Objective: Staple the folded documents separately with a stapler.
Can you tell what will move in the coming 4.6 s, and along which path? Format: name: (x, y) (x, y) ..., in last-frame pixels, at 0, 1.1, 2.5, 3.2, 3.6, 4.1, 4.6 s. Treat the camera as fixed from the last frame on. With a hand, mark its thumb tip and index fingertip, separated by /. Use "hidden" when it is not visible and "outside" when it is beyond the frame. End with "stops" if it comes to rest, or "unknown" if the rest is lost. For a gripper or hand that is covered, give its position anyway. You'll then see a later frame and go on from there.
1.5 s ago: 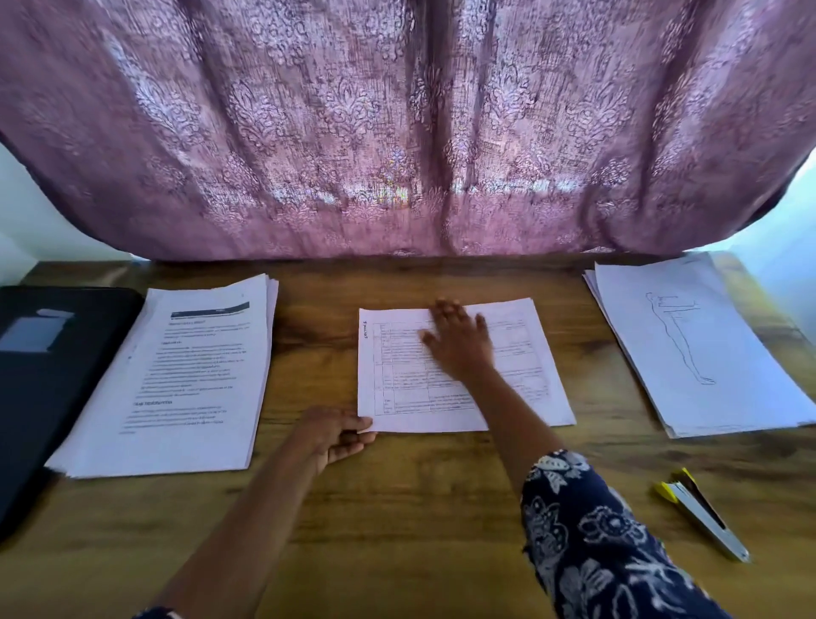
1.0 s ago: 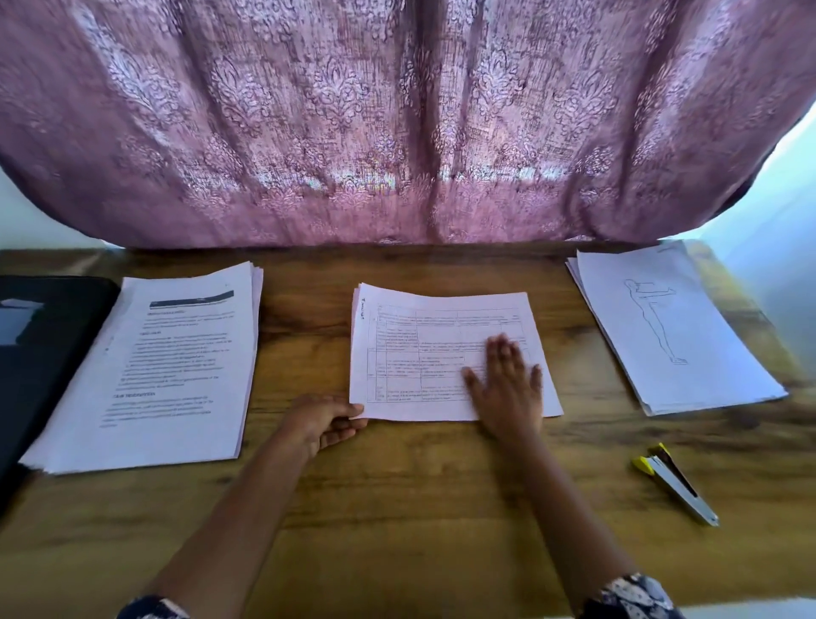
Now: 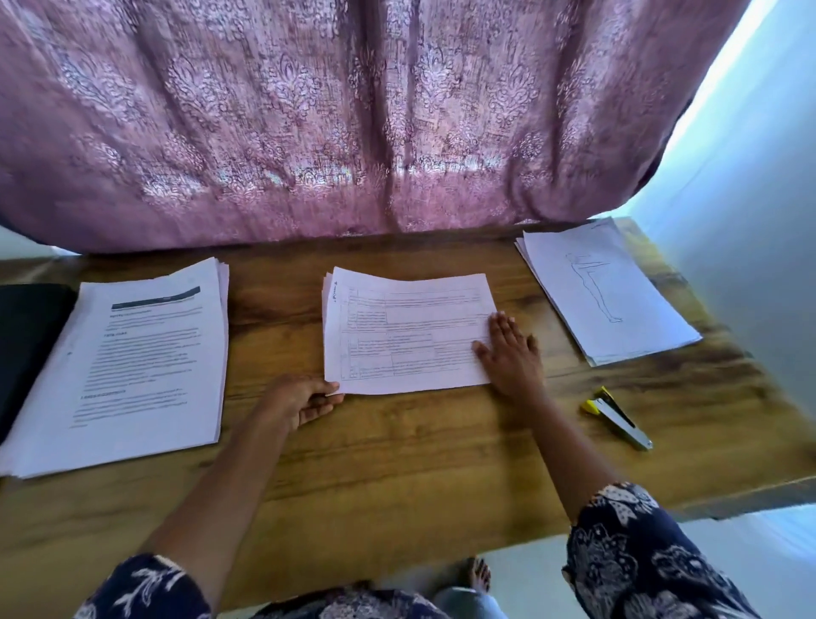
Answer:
paper document with printed table: (411, 332) (432, 332) (396, 335) (395, 335) (395, 334) (396, 334) (389, 335)
yellow-tipped metal stapler: (618, 420) (480, 440) (368, 417) (367, 421) stops
left hand: (338, 390)/(336, 387) (380, 404)/(376, 401) (338, 405)/(330, 404) (337, 403)/(332, 402) (340, 402)/(336, 402) (339, 395)/(340, 405) (355, 389)/(347, 396)
right hand: (478, 343)/(497, 316) (465, 435)/(482, 450) (360, 412)/(355, 420) (359, 411)/(352, 420) (357, 411)/(348, 420) (359, 411)/(350, 420) (350, 410)/(346, 424)

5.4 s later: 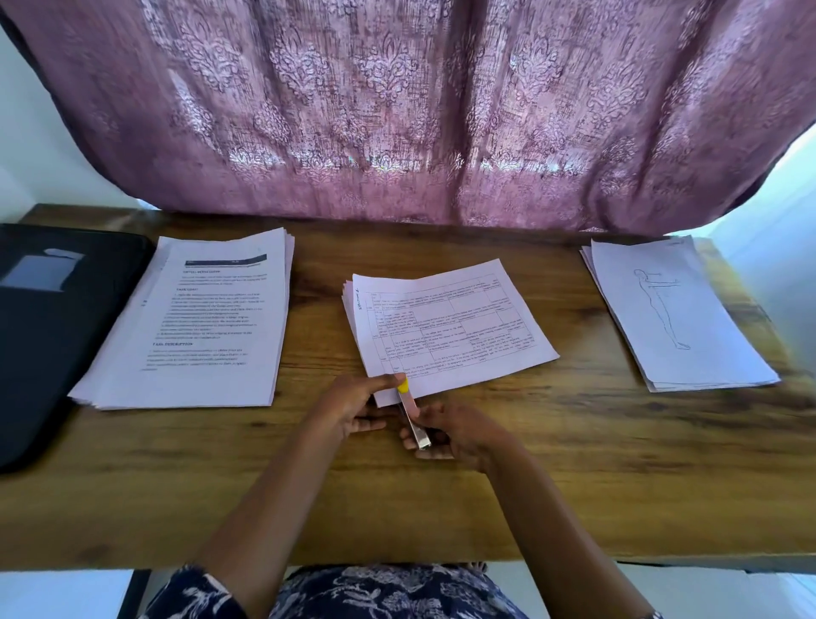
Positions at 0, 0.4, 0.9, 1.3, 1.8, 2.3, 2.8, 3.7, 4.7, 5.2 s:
paper document with printed table: (446, 327) (461, 322) (483, 324) (491, 324) (490, 331) (458, 311) (243, 293) (202, 327) (638, 244) (638, 244)
yellow-tipped metal stapler: (413, 412) (416, 412) (409, 413) (411, 401) (474, 421) (493, 419) stops
left hand: (406, 377)/(395, 377) (409, 376)/(396, 376) (405, 380)/(398, 381) (399, 357)/(396, 371) (402, 380)/(394, 374) (374, 275)/(361, 257) (168, 166)/(185, 131) (204, 341)/(186, 318) (496, 322)/(489, 299) (652, 330)/(624, 300)
right hand: (409, 413)/(403, 423) (413, 415)/(410, 426) (406, 427)/(408, 442) (409, 415)/(415, 429) (480, 443)/(499, 437) (442, 299)/(472, 253) (358, 240)/(380, 186) (309, 303)/(309, 306) (561, 318)/(571, 307) (721, 322)/(744, 322)

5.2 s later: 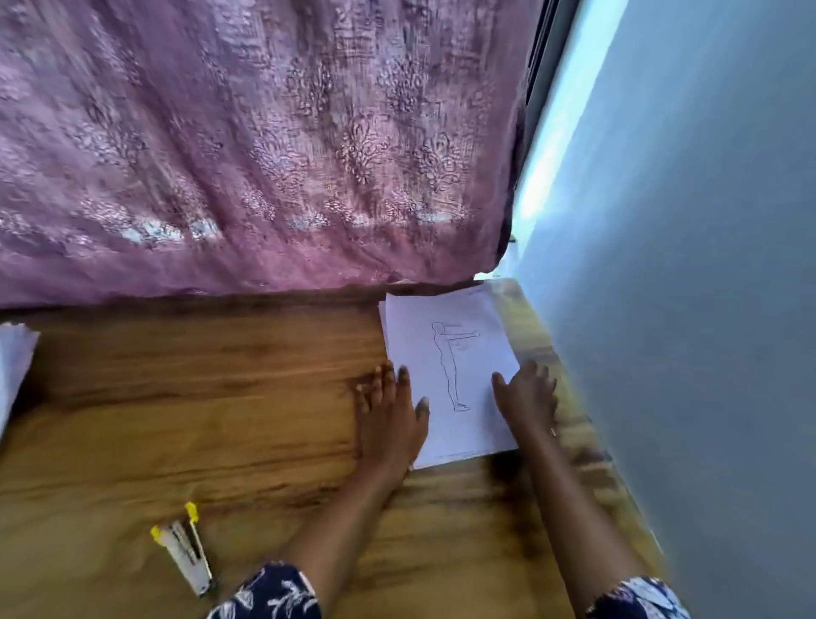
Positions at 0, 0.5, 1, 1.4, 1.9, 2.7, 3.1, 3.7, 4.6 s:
paper document with human figure drawing: (453, 373) (459, 373) (458, 375) (426, 381) (295, 276) (232, 304) (199, 298) (211, 377) (193, 337)
left hand: (422, 395)/(398, 362) (421, 392)/(400, 359) (416, 393)/(393, 358) (393, 385)/(388, 381) (249, 333)/(244, 352) (159, 371)/(153, 409) (166, 377)/(139, 403) (142, 399)/(148, 399) (109, 337)/(114, 330)
right hand: (497, 375)/(526, 370) (497, 363)/(513, 367) (502, 388)/(494, 376) (475, 402)/(469, 386) (316, 335)/(324, 351) (242, 379)/(258, 383) (232, 376)/(244, 372) (287, 414)/(291, 400) (261, 327)/(261, 322)

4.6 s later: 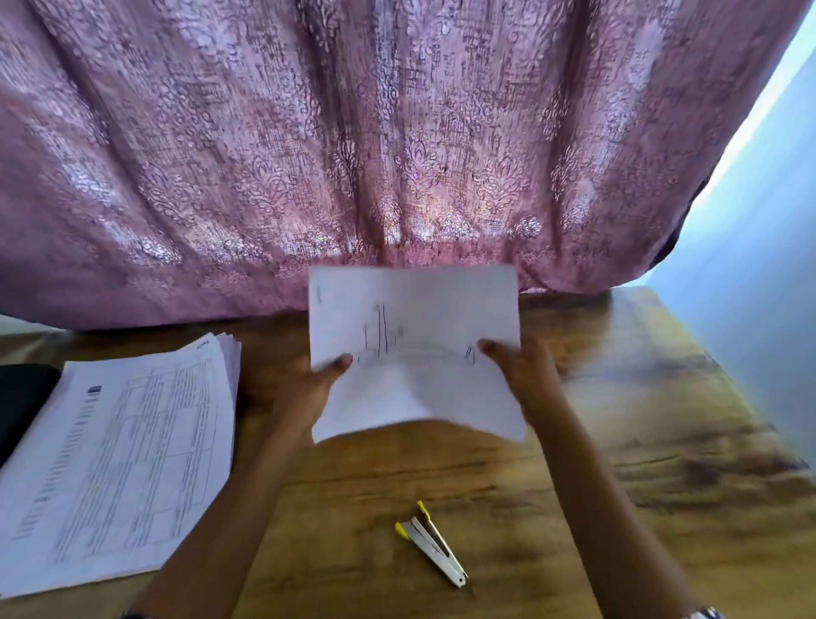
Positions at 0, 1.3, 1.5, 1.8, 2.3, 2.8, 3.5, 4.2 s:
paper document with human figure drawing: (416, 352) (439, 373) (458, 382) (465, 381) (465, 383) (467, 384) stops
left hand: (350, 353)/(342, 346) (383, 411)/(379, 398) (384, 418)/(378, 415) (391, 435)/(383, 435) (389, 441)/(383, 437) stops
right hand: (482, 342)/(482, 338) (516, 380)/(518, 366) (533, 396)/(533, 376) (541, 395)/(542, 377) (533, 396)/(555, 384) (475, 388)/(491, 360) (452, 344)/(468, 320) (511, 378)/(541, 356)

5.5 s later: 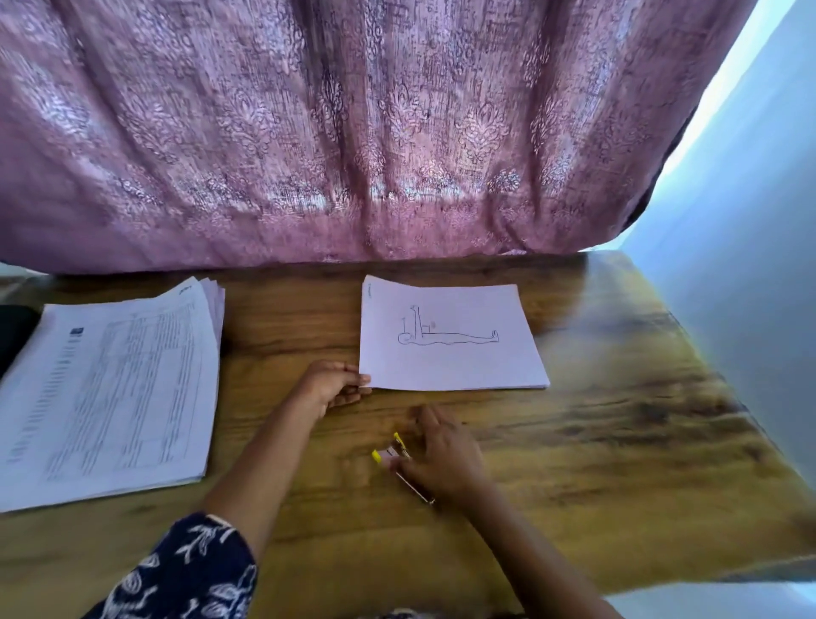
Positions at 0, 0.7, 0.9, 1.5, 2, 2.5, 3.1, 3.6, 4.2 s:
paper document with human figure drawing: (449, 336) (454, 345) (456, 347) (456, 351) (456, 348) (457, 349) (451, 345) (454, 348) (471, 348)
yellow-tipped metal stapler: (405, 470) (443, 436) (440, 435) (432, 424) (423, 411) (422, 408) (430, 424) (446, 438) (509, 445)
left hand: (370, 382)/(366, 377) (389, 403)/(380, 397) (394, 409)/(388, 405) (398, 414)/(394, 412) (398, 412)/(395, 410) (397, 414)/(393, 413) (396, 413)/(389, 410) (392, 406)/(386, 402) (427, 411)/(415, 401)
right hand: (387, 454)/(409, 418) (438, 431)/(442, 434) (434, 427)/(441, 436) (418, 418)/(433, 414) (417, 419)/(419, 404) (410, 423)/(422, 405) (420, 433)/(427, 405) (446, 449)/(452, 439) (480, 454)/(490, 433)

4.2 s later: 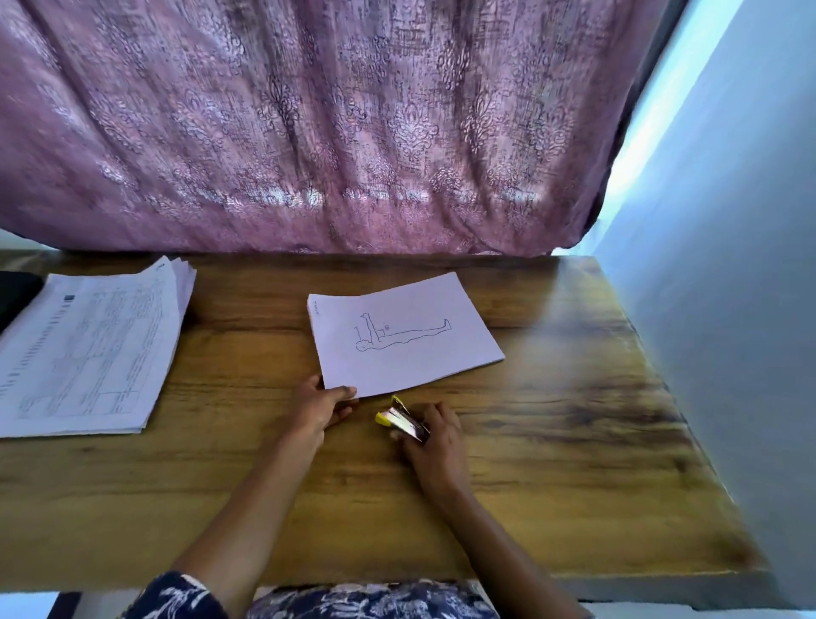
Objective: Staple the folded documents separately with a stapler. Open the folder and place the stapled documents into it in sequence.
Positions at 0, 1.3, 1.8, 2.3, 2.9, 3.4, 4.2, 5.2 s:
paper document with human figure drawing: (402, 334) (417, 340) (221, 360) (133, 351) (135, 359) (142, 355) stops
yellow-tipped metal stapler: (405, 422) (677, 421) hidden hidden hidden hidden hidden hidden
black zippered folder: (15, 292) (15, 292) (15, 292) (15, 292) (15, 292) (15, 292) (15, 292) outside
left hand: (353, 390)/(341, 379) (343, 343)/(340, 347) (144, 318)/(135, 305) (71, 348)/(56, 324) (48, 357)/(63, 334) (52, 372)/(69, 343) outside outside
right hand: (391, 433)/(405, 415) (444, 317)/(467, 268) (268, 307)/(277, 320) (185, 315)/(194, 308) (121, 337)/(156, 323) (136, 349)/(161, 332) (7, 322)/(18, 294) outside

